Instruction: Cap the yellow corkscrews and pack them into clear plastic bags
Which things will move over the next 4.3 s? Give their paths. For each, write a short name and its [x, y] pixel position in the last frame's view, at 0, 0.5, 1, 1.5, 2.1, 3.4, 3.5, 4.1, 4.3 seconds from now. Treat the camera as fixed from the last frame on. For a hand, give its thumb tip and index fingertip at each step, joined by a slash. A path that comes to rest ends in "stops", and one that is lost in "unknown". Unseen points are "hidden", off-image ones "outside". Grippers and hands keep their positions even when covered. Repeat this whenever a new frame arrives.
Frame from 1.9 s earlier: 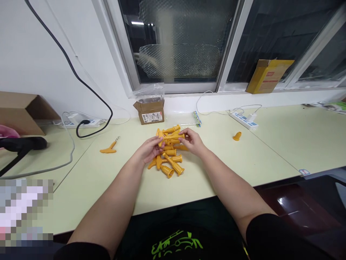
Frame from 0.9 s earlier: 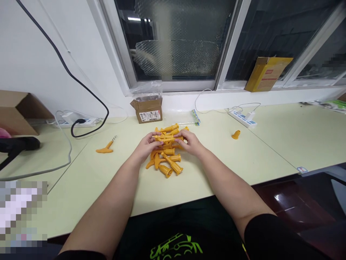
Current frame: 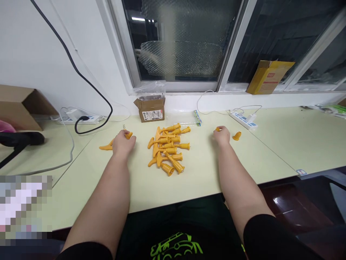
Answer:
yellow corkscrew: [128, 134] [121, 141] stops
yellow corkscrew cap: [218, 129] [223, 131] [228, 134] stops
yellow corkscrew: [173, 145] [173, 145] [177, 144] [181, 130] [167, 136] [137, 137] stops
yellow corkscrew cap: [185, 146] [185, 146] [189, 142] [193, 132] [183, 138] [220, 131] [220, 131] [219, 134] [219, 134]
left hand: [136, 139]/[131, 135] [134, 144]/[128, 142] [153, 141]/[156, 138] [166, 143]/[168, 136] [166, 136]/[163, 131] [141, 139]/[136, 137] [142, 141]/[135, 138] [152, 138]/[153, 134] [160, 144]/[162, 141]
right hand: [216, 133]/[217, 129] [226, 129]/[230, 125] [189, 147]/[190, 144] [191, 128]/[194, 129] [179, 141]/[183, 137] [216, 136]/[220, 130] [218, 134]/[222, 129] [179, 146]/[178, 139] [184, 144]/[183, 139]

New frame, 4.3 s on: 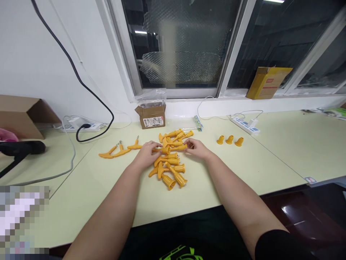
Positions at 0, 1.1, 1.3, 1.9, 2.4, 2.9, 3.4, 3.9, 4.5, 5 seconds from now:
yellow corkscrew: [171, 149] [172, 145] [166, 143] [140, 142] [145, 147] [138, 145] stops
yellow corkscrew cap: [183, 147] [187, 148] [182, 145] [210, 139] [213, 140] stops
yellow corkscrew: hidden hidden hidden hidden hidden [175, 142] [173, 144] [168, 147] [164, 146] [147, 142]
yellow corkscrew cap: hidden hidden hidden hidden [185, 144] [187, 141] [187, 143] [181, 145] [180, 143] [203, 135]
left hand: [161, 151]/[163, 148] [171, 149]/[171, 141] [168, 143]/[163, 136] [144, 143]/[142, 141] [149, 150]/[143, 148] [142, 145]/[139, 146] [170, 150]/[172, 140] [166, 151]/[170, 143] [162, 141]/[161, 146] [149, 140]/[142, 142]
right hand: [186, 151]/[184, 146] [186, 142]/[186, 145] [184, 148]/[183, 143] [210, 142]/[209, 137] [187, 147]/[185, 141] [188, 143]/[189, 140] [187, 140]/[186, 142] [183, 143]/[185, 143] [185, 147]/[185, 146] [202, 138]/[204, 135]

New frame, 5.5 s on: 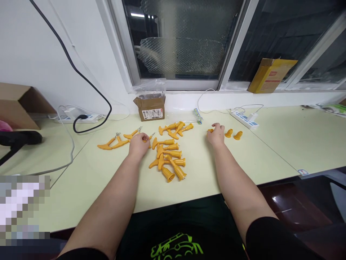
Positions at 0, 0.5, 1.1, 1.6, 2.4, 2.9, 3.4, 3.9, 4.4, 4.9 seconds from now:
yellow corkscrew: [157, 143] [157, 143] [163, 142] [165, 136] [168, 135] [166, 140] [139, 132] [133, 137] [135, 136] [140, 138]
yellow corkscrew cap: [170, 142] [172, 142] [175, 143] [180, 135] [184, 136] [182, 140] [189, 132] [208, 132] [207, 134] [206, 137]
left hand: [147, 142]/[149, 140] [148, 140]/[152, 139] [159, 142]/[161, 142] [165, 141]/[165, 136] [167, 145]/[167, 128] [166, 142]/[163, 141] [134, 126]/[136, 131] [126, 132]/[124, 134] [138, 135]/[135, 133] [158, 153]/[166, 149]
right hand: [210, 132]/[210, 127] [168, 146]/[165, 145] [178, 144]/[172, 143] [182, 131]/[181, 132] [185, 131]/[184, 132] [181, 138]/[183, 136] [188, 137]/[184, 126] [205, 137]/[207, 133] [204, 138]/[207, 133] [181, 157]/[182, 150]

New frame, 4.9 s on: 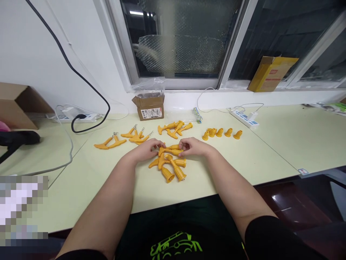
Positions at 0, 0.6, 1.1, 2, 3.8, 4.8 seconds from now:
yellow corkscrew: [164, 150] [166, 138] [164, 135] [124, 135] stops
yellow corkscrew cap: [177, 152] [179, 139] [180, 134] [196, 137] hidden [215, 127]
yellow corkscrew: hidden [164, 147] [164, 147] [164, 147] [162, 141] [163, 134]
yellow corkscrew cap: [175, 147] [175, 147] [175, 147] [175, 147] [172, 135] [178, 132]
left hand: [157, 153]/[165, 148] [164, 139]/[163, 135] [162, 141]/[162, 135] [116, 135]/[119, 136] [163, 143]/[165, 140] [159, 134]/[162, 128]
right hand: [180, 157]/[181, 150] [179, 141]/[180, 141] [179, 138]/[180, 133] [198, 140]/[199, 139] unknown

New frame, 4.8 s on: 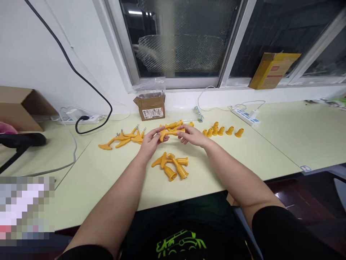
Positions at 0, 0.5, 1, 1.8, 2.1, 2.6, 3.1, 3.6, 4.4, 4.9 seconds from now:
yellow corkscrew: [165, 134] [166, 136] [167, 134] [158, 136] [147, 131] [134, 134] stops
yellow corkscrew cap: [180, 131] [181, 136] [183, 137] [183, 138] [191, 132] [195, 134] [198, 132] [201, 130] hidden hidden
yellow corkscrew: [173, 159] [173, 159] [173, 159] [173, 159] [173, 159] [173, 159] [173, 159] [173, 159] [180, 160] [170, 145]
yellow corkscrew cap: [182, 173] [182, 173] [182, 173] [182, 173] [182, 173] [182, 173] [182, 173] [182, 173] [194, 166] [186, 143]
left hand: [161, 133]/[164, 128] [169, 140]/[165, 138] [164, 138]/[164, 134] [156, 134]/[153, 135] [146, 130]/[142, 131] [137, 133]/[133, 136] [133, 135]/[130, 135] [169, 155]/[172, 147] [183, 165]/[187, 159] [173, 146]/[173, 144]
right hand: [177, 132]/[178, 130] [180, 133]/[183, 138] [179, 140]/[181, 137] [183, 140]/[180, 137] [190, 135]/[186, 130] [196, 135]/[194, 134] [197, 135]/[195, 132] [201, 133]/[200, 127] [190, 134]/[189, 132] [187, 130]/[186, 133]

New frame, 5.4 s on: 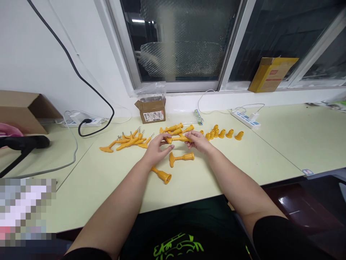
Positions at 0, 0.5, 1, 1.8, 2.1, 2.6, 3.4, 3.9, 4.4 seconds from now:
yellow corkscrew: [170, 140] [168, 141] [168, 137] [167, 138] [164, 136] [140, 131] [134, 137] hidden hidden
yellow corkscrew cap: [185, 139] [182, 139] [184, 136] [184, 139] [182, 141] [191, 134] [197, 134] stops
yellow corkscrew: [174, 159] [174, 159] [174, 159] [174, 159] [174, 159] [174, 159] [174, 159] [175, 149] [172, 140]
yellow corkscrew cap: [188, 157] [188, 157] [188, 157] [188, 157] [188, 157] [188, 157] [188, 157] [188, 145] [187, 142]
left hand: [174, 146]/[171, 139] [169, 137]/[167, 134] [161, 135]/[161, 139] [169, 141]/[166, 139] [164, 137]/[161, 131] [146, 133]/[139, 130] [141, 138]/[132, 134] [165, 148]/[171, 143] [165, 146]/[173, 137]
right hand: [183, 134]/[186, 138] [180, 140]/[183, 138] [184, 139]/[182, 136] [182, 141]/[179, 136] [181, 144]/[175, 137] [192, 135]/[193, 133] [192, 135]/[191, 134] [185, 150]/[188, 149] [183, 137]/[185, 145]

